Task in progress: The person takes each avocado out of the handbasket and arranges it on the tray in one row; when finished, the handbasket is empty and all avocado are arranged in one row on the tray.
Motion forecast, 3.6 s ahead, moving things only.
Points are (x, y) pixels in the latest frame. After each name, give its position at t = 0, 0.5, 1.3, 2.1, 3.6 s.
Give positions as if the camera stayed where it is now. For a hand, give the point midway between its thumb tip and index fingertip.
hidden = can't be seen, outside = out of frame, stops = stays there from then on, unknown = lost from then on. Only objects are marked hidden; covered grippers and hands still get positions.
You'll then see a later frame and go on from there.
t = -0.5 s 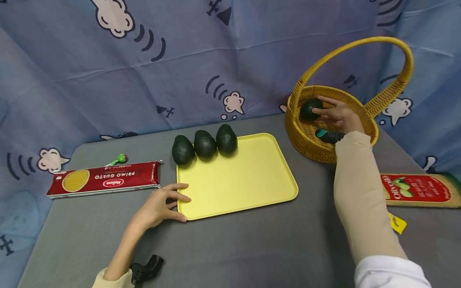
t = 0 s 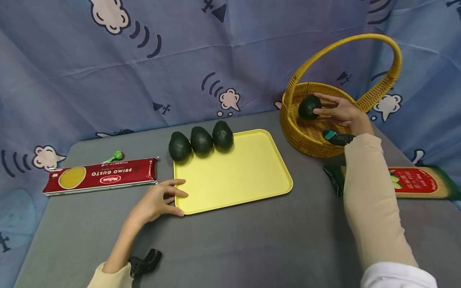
dark green avocado: (310, 107) (312, 109) (306, 114) (267, 136) (243, 132)
right hand: (321, 103) (324, 105) (321, 113) (281, 134) (256, 129)

